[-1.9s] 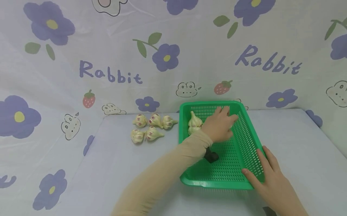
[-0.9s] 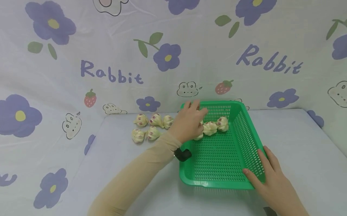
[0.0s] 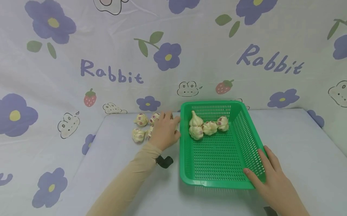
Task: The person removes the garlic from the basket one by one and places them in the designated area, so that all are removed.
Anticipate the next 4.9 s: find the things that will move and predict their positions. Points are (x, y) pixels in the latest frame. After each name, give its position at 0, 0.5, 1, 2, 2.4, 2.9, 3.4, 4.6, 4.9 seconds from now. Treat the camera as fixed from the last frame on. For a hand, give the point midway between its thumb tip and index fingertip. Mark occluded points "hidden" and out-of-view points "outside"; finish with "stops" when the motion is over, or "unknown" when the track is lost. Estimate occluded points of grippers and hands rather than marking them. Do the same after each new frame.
garlic bulb with greenish stem: (175, 132) (174, 138) (173, 141) (172, 140) (172, 140) hidden hidden (168, 135) (168, 135)
left hand: (179, 125) (179, 132) (179, 131) (178, 131) (178, 131) (179, 127) (182, 122) (211, 119) (210, 121)

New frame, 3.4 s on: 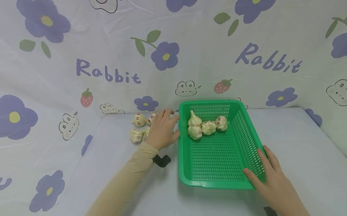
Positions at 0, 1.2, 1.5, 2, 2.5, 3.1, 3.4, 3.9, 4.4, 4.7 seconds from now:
left hand: (180, 122) (209, 119) (209, 121) (208, 125) (208, 128) (209, 129) (209, 130) (209, 130) (210, 128) (211, 128)

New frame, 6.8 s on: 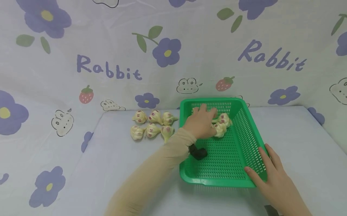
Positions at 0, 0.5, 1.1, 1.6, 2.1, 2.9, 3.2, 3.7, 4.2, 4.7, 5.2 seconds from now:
white garlic bulb: hidden (190, 126) (157, 143) (142, 149) (141, 150) (141, 150) (141, 150) (138, 151) stops
left hand: (212, 122) (194, 124) (163, 137) (150, 144) (148, 146) (148, 144) (149, 143) (149, 140) (153, 138) (160, 136) (178, 130)

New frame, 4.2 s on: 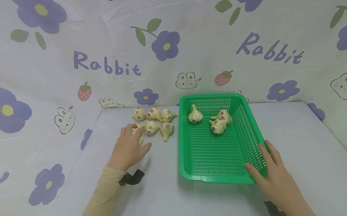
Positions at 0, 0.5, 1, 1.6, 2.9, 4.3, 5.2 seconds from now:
left hand: (152, 135) (159, 133) (177, 126) (207, 121) (232, 118) (226, 128) (222, 126)

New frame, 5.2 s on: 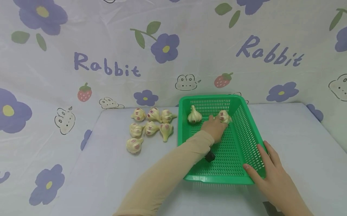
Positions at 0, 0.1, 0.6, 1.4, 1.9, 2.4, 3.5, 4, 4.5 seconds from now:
left hand: (221, 126) (222, 126) (223, 125) (230, 121) (229, 121) (230, 125) (171, 133) (163, 136) (163, 137)

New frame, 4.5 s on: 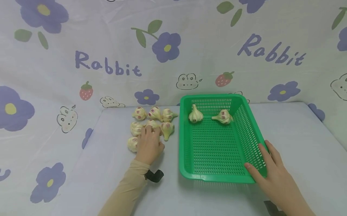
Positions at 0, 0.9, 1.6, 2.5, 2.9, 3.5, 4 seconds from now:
white garlic bulb with purple marks: hidden (159, 147) (159, 147) hidden hidden hidden (152, 142)
left hand: (164, 136) (163, 136) (163, 137) (164, 136) (168, 133) (180, 126) (198, 119)

